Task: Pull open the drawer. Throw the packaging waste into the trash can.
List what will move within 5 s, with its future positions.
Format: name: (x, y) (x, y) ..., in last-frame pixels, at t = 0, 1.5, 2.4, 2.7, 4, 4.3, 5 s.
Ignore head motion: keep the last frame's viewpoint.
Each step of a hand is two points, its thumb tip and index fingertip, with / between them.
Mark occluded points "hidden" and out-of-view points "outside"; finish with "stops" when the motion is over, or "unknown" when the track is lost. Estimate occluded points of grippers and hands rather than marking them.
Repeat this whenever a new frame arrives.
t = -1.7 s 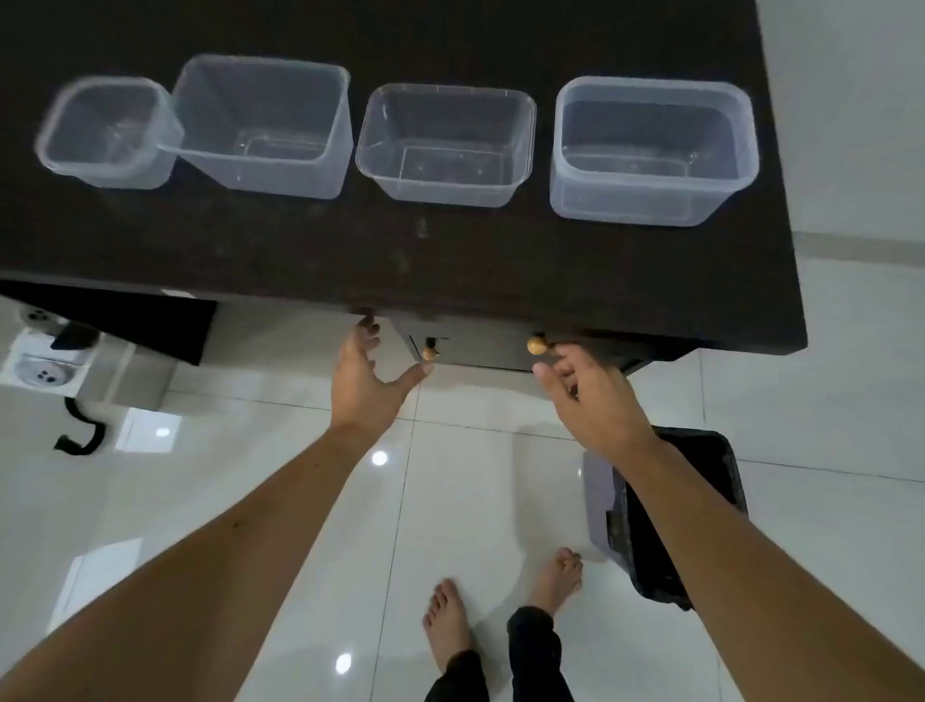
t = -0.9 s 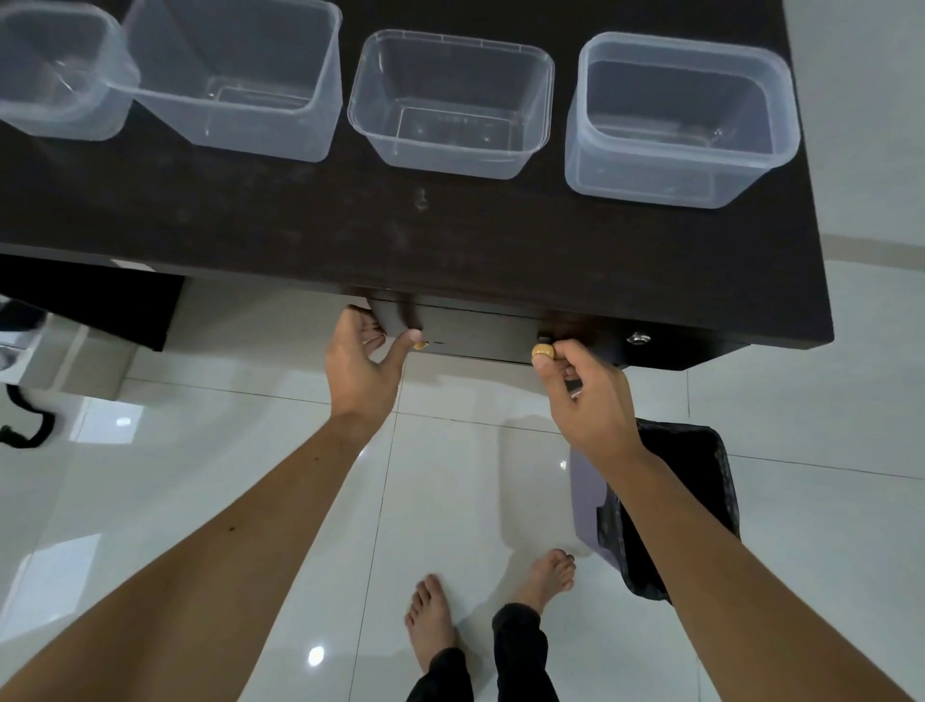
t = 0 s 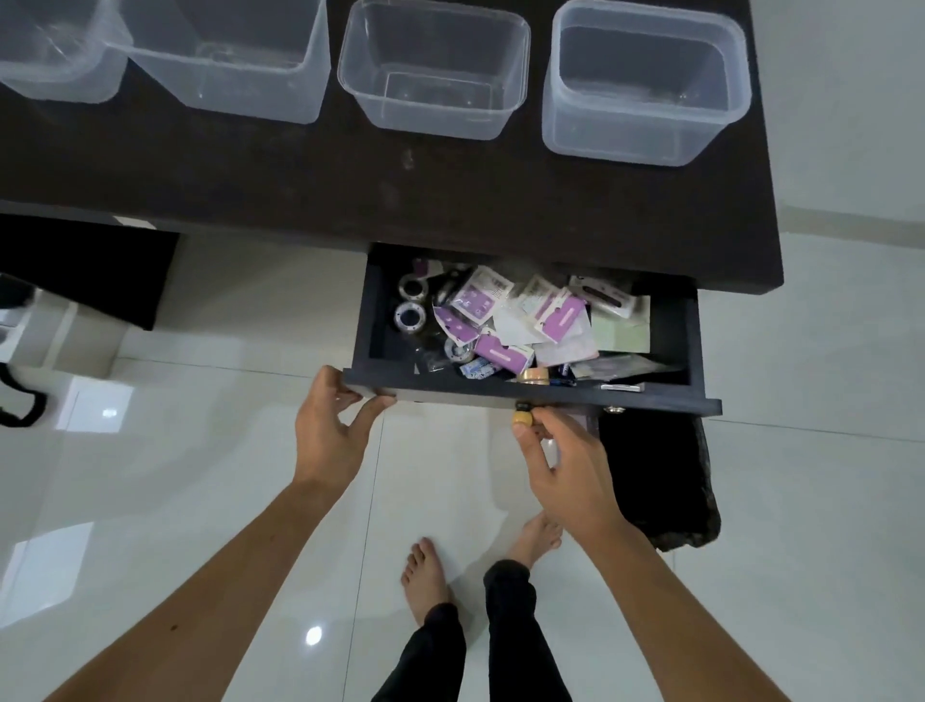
dark drawer with wooden knob: (528, 330) (518, 398) (516, 372) (516, 380) stops
bunch of plastic and card packaging: (499, 311) (499, 311) (499, 311) (499, 311) (506, 371) (493, 368) (476, 377)
left hand: (390, 397)/(360, 390) (372, 510)/(345, 504) (364, 477)/(344, 472) (353, 489)/(316, 459) (475, 375)/(461, 365) (469, 364)/(449, 356) (474, 365)/(462, 307)
right hand: (523, 422)/(524, 422) (513, 542)/(513, 530) (508, 508)/(512, 502) (533, 516)/(538, 506) (581, 379)/(593, 365) (552, 372)/(561, 357) (526, 371)/(545, 352)

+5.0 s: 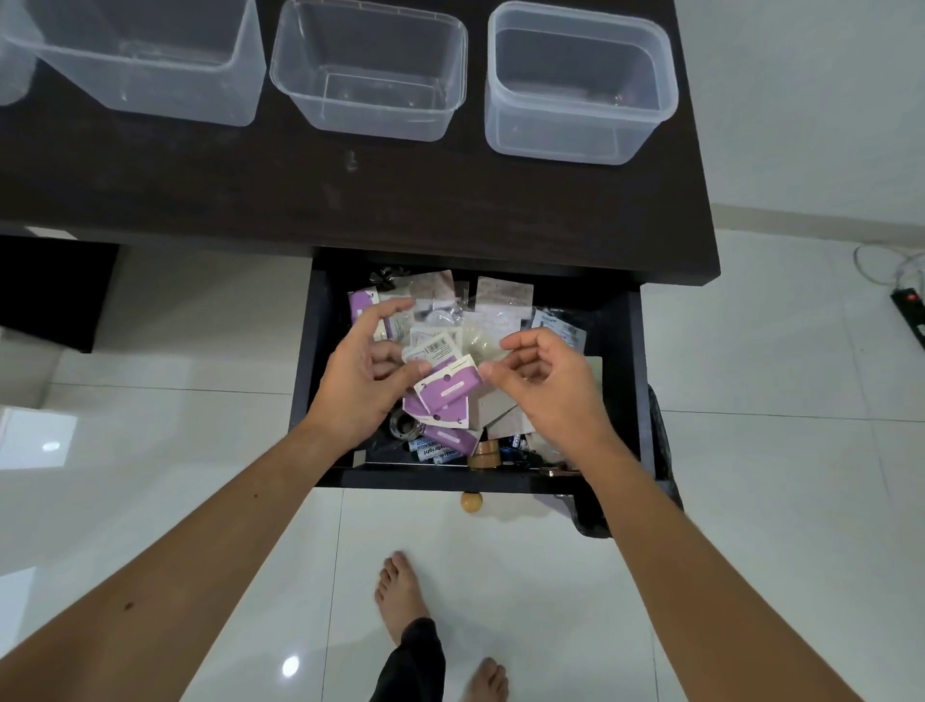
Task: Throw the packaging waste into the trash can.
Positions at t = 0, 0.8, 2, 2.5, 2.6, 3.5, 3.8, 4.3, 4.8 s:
bunch of plastic and card packaging: (441, 379) (436, 369) (432, 364) (420, 366) (423, 365) (415, 363) (418, 361) (410, 353) (421, 362)
left hand: (430, 364)/(415, 306) (421, 361)/(411, 309) (409, 356)/(418, 323) (395, 348)/(413, 326) (400, 345)/(417, 321) (401, 350)/(410, 326) (400, 348)/(415, 323) (390, 344)/(400, 320) (421, 362)/(427, 321)
right hand: (482, 367)/(501, 348) (548, 340)/(566, 283) (488, 351)/(508, 298) (523, 340)/(531, 318) (513, 350)/(515, 340) (509, 388)/(510, 369) (518, 393)/(520, 371) (513, 387)/(527, 376) (455, 363)/(479, 345)

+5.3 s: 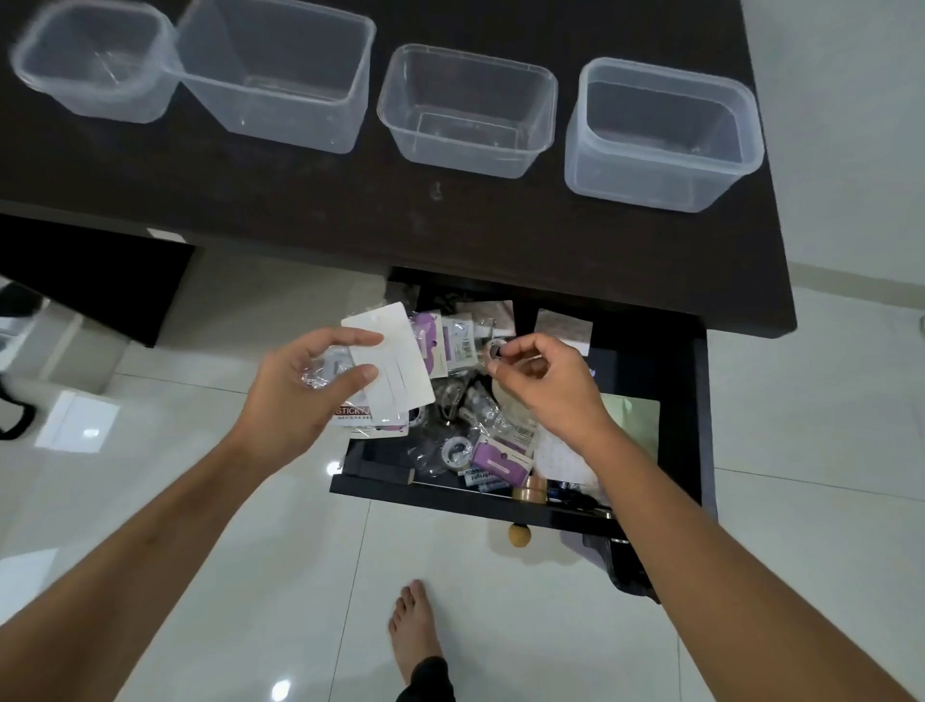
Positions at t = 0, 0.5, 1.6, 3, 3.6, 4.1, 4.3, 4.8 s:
bunch of plastic and card packaging: (376, 373) (347, 383) (349, 382) (305, 389) (311, 394) (317, 390) (326, 381) (429, 368)
left hand: (371, 368)/(376, 343) (347, 379)/(353, 356) (345, 381)/(349, 357) (301, 403)/(281, 360) (307, 408)/(289, 367) (309, 401)/(290, 365) (321, 388)/(302, 349) (425, 377)/(412, 325)
right hand: (488, 363)/(501, 357) (430, 355)/(460, 342) (477, 354)/(482, 345) (420, 418)/(442, 356) (448, 456)/(457, 428) (468, 455)/(475, 448) (479, 424)/(484, 420) (605, 414)/(596, 408)

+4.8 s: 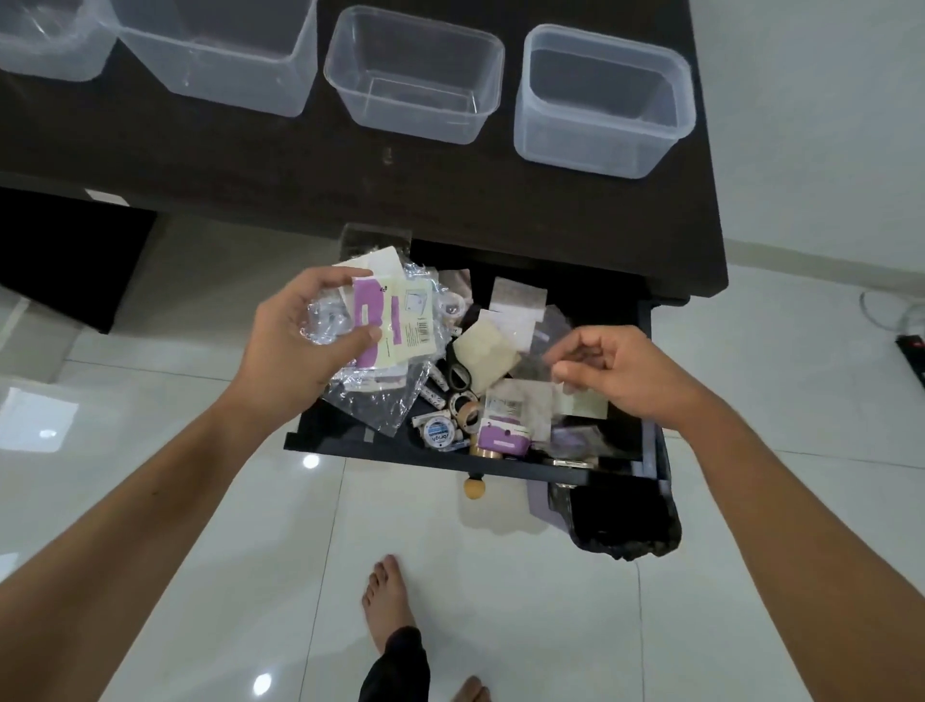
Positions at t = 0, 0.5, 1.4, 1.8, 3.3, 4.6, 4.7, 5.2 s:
bunch of plastic and card packaging: (383, 327) (458, 368) (427, 349) (426, 350) (427, 353) (501, 359) (502, 357) (507, 351)
left hand: (379, 336)/(365, 284) (450, 370)/(461, 306) (425, 341)/(424, 306) (423, 340)/(421, 303) (421, 346)/(421, 308) (481, 353)/(487, 312) (486, 351)/(491, 313) (509, 355)/(501, 295)
right hand: (555, 372)/(547, 366) (543, 377)/(534, 373) (503, 438)/(512, 405) (512, 434)/(523, 409) (563, 454)/(552, 424) (528, 378)/(535, 312) (520, 377)/(531, 311) (499, 375)/(537, 298)

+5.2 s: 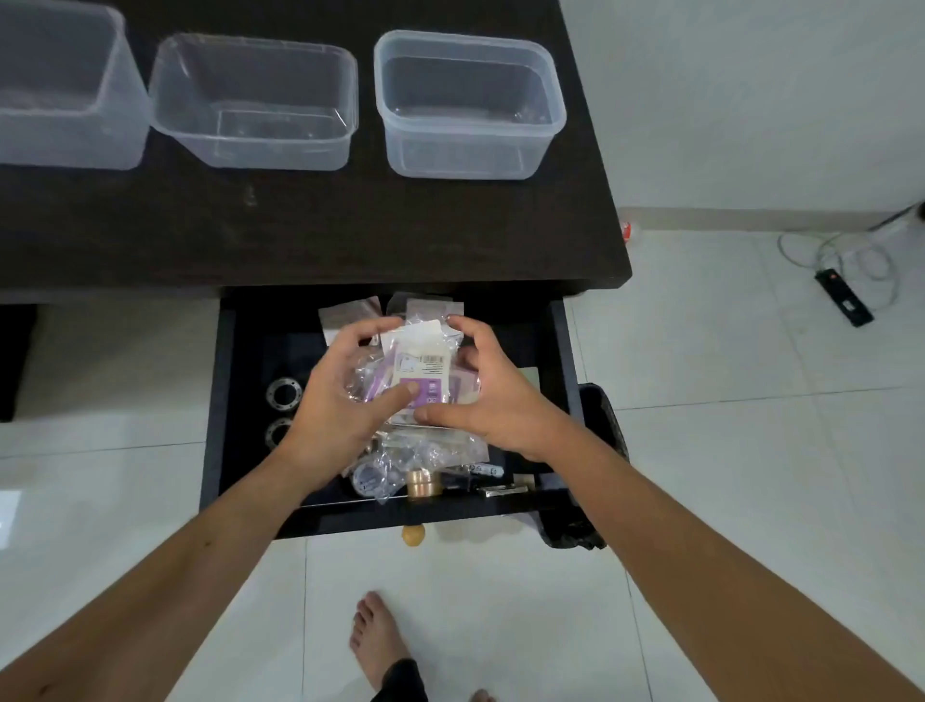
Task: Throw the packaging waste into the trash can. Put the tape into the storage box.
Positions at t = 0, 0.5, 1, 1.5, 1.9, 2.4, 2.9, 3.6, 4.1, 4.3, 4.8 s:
bunch of plastic and card packaging: (419, 384) (514, 395) (715, 456) (634, 476) (607, 496) hidden hidden hidden hidden hidden hidden
small tape roll with white core: hidden (364, 341) (364, 341) (364, 341) (364, 341) (364, 341) (364, 341) (363, 339) (358, 356) (354, 361) (368, 392)
thin tan tape roll: (405, 452) (405, 452) (405, 452) (405, 452) (405, 452) (405, 452) (405, 452) (405, 452) (407, 453) (412, 453) (397, 395)
left hand: (420, 390)/(400, 328) (499, 390)/(487, 340) (707, 439)/(704, 400) (627, 467)/(607, 442) (607, 460)/(583, 433) (699, 491)/(682, 450) (483, 414)/(474, 372) (366, 358)/(348, 324) (365, 376)/(348, 343) (363, 387)/(357, 343) (379, 419)/(378, 372)
right hand: (411, 414)/(443, 320) (530, 400)/(548, 331) (737, 465)/(733, 422) (647, 481)/(658, 454) (640, 471)/(646, 447) (716, 458)/(718, 423) (576, 408)/(576, 364) (413, 401)/(410, 368) (409, 466)/(393, 436) (412, 463)/(397, 436) (401, 396)/(401, 381)

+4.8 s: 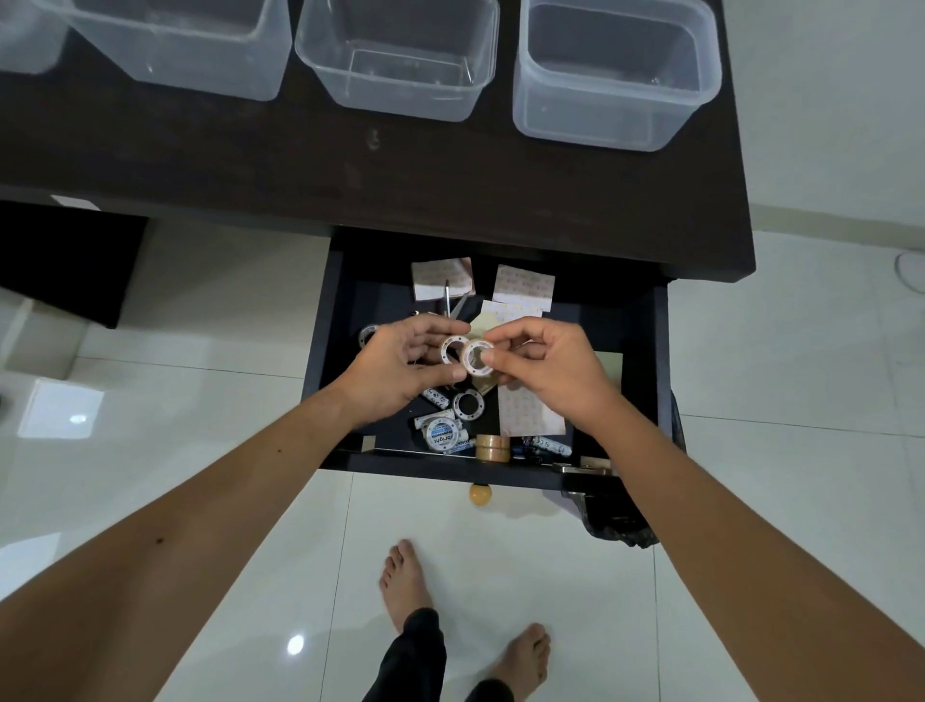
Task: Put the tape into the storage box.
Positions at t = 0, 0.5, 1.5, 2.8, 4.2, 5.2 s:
small tape roll with white core: (454, 350) (447, 351) (453, 355) (369, 307) (299, 306) (299, 306)
thin tan tape roll: (478, 358) (453, 349) (456, 350) (377, 301) (310, 300) (311, 301)
thick orange tape roll: (493, 447) (493, 447) (496, 355) (380, 295) (310, 293) (310, 294)
tape roll with blue label: (442, 433) (442, 433) (442, 433) (443, 431) (369, 371) (388, 332)
clear tape roll: (368, 378) (368, 378) (368, 378) (368, 378) (370, 388) (389, 337)
left hand: (461, 377)/(466, 332) (452, 379)/(454, 331) (456, 377)/(461, 332) (386, 328)/(378, 275) (319, 325)/(303, 277) (317, 323)/(305, 278)
right hand: (485, 359)/(487, 344) (494, 420)/(488, 399) (495, 385)/(496, 341) (450, 441)/(426, 404) (372, 406)/(359, 356) (383, 361)/(373, 320)

